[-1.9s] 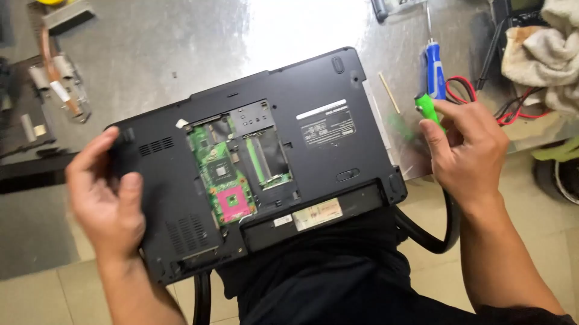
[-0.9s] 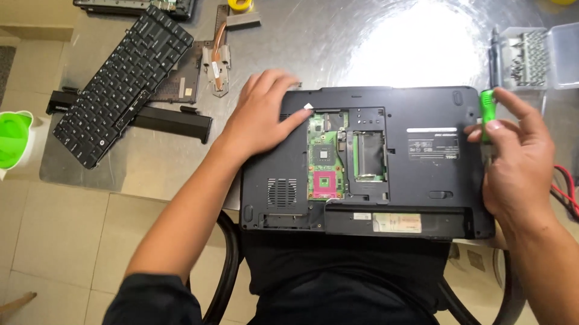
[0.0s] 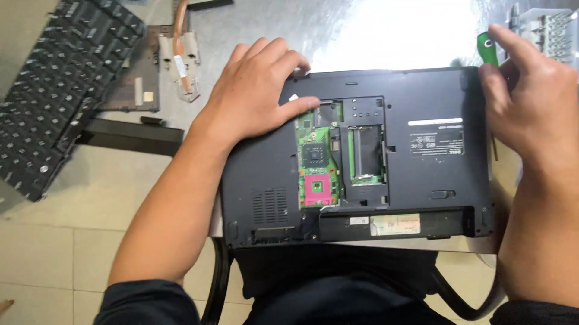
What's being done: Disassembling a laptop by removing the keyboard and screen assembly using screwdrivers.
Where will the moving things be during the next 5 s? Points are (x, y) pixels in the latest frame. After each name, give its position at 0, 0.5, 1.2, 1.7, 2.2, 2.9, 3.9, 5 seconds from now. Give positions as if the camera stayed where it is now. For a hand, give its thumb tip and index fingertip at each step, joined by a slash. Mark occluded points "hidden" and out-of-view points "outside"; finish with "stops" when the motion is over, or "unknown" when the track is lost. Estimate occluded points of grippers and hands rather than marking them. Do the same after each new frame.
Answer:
black laptop base: (355, 158) (359, 153) (360, 158) (357, 159) (357, 158) (358, 157) (375, 182) (384, 129)
green-handled screwdriver: (489, 52) (498, 76) (419, 63) stops
left hand: (316, 104)/(303, 72) (325, 102)/(314, 70) (318, 107)/(304, 67) (316, 105)/(285, 79) (323, 103)/(285, 80) (323, 113)/(284, 88) (154, 137)/(151, 116) outside
right hand: (488, 67)/(492, 26) (501, 92)/(500, 55) (503, 67)/(524, 80) (409, 104)/(425, 60) (412, 103)/(425, 72) (451, 79)/(454, 77) outside outside/(563, 115)

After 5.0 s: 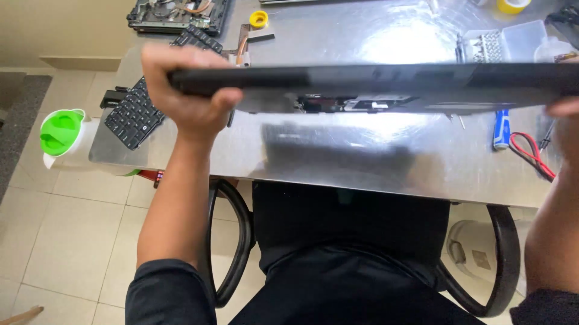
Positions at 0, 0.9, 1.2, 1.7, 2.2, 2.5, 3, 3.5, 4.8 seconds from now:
black laptop base: (380, 88) (360, 126) (349, 115) (336, 127) (332, 119) stops
left hand: (237, 101)/(198, 63) (245, 155)/(240, 163) (271, 176)/(262, 166) (273, 179)/(274, 170) (296, 153)/(292, 124) (321, 173)/(315, 117) (325, 171)/(316, 118) (313, 196)/(320, 138) (308, 196)/(329, 140)
right hand: (558, 103)/(537, 112) (495, 170)/(503, 170) (449, 160)/(448, 165) (410, 184)/(415, 169) (394, 152)/(386, 119) (344, 157)/(333, 118) (345, 164)/(332, 122) (359, 175)/(350, 129) (348, 189)/(338, 136)

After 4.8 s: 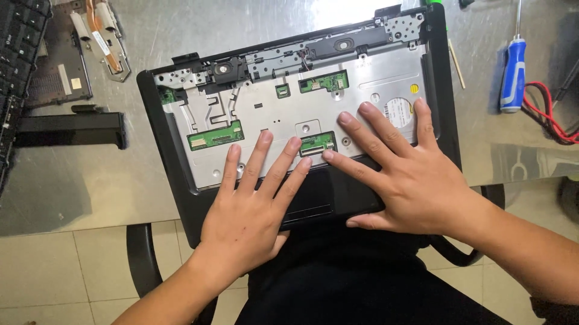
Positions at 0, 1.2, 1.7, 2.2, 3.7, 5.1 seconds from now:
black laptop base: (303, 126) (303, 126) (303, 126) hidden (258, 190) (128, 250)
left hand: (289, 233)/(309, 160) (286, 132)/(245, 44) (282, 132)/(238, 45) (195, 213)/(114, 192) (144, 311)/(132, 263) (147, 312)/(125, 284)
right hand: (345, 226)/(324, 151) (340, 138)/(330, 54) (348, 127)/(340, 50) unknown

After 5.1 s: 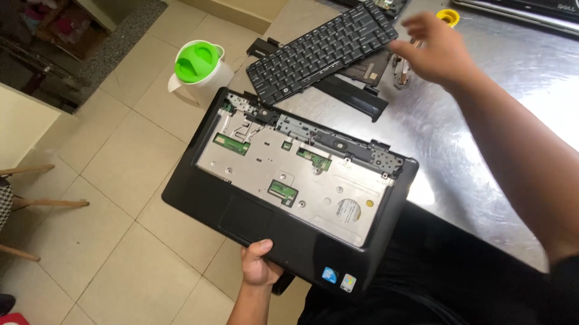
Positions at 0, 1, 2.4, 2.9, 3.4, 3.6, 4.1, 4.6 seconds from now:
black laptop base: (291, 190) (295, 188) (302, 155) (305, 157) (307, 156) (307, 157) (306, 158) (305, 161)
black laptop keyboard: (322, 52) hidden (296, 185) (298, 187) (302, 187) (303, 187) (300, 202) (297, 198)
black hinge cover strip: (330, 86) (330, 86) (330, 86) (317, 77) (316, 75) (328, 60) (307, 167) (300, 171)
left hand: (266, 242)/(263, 211) (274, 244)/(283, 241) (283, 196)/(284, 180) (278, 194)/(280, 178) (279, 196)/(280, 178) (273, 195)/(284, 181) stops

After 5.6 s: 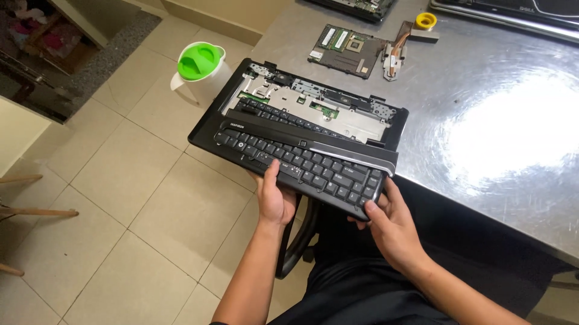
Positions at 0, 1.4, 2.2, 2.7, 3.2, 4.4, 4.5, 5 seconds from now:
black laptop base: (303, 134) (335, 114) (333, 118) stops
black laptop keyboard: (299, 158) (340, 145) (356, 145) stops
black hinge cover strip: (306, 143) (342, 126) (390, 131) stops
Dell laptop screen assembly: (520, 13) (520, 13) (520, 13) (520, 13) (569, 32) outside outside outside
left hand: (275, 162)/(273, 152) (313, 138)/(284, 141) (394, 53)/(356, 31) unknown
right hand: (366, 201)/(369, 171) (398, 198)/(408, 177) outside outside outside outside outside outside

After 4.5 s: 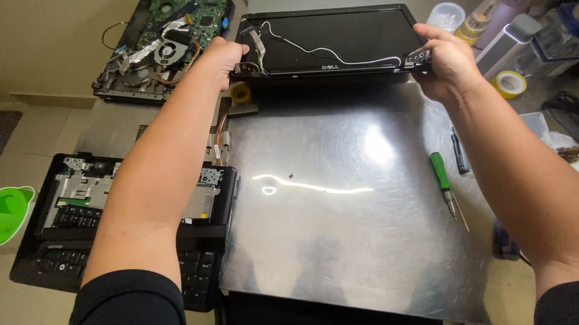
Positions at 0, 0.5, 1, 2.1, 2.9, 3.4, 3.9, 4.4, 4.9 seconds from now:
Dell laptop screen assembly: (330, 41) (348, 128) (369, 306) (331, 231) (329, 217) (332, 217) (335, 239) (336, 249) (338, 250)
left hand: (246, 50)/(229, 46) (221, 130)/(226, 127) outside/(251, 315) outside outside/(336, 322) outside outside outside outside
right hand: (420, 56)/(414, 25) (476, 149)/(481, 95) (495, 214)/(486, 153) (343, 126)/(349, 124) (338, 118)/(352, 113) (346, 120)/(360, 120) (387, 242)/(379, 211) outside/(409, 316) (407, 315)/(417, 320)

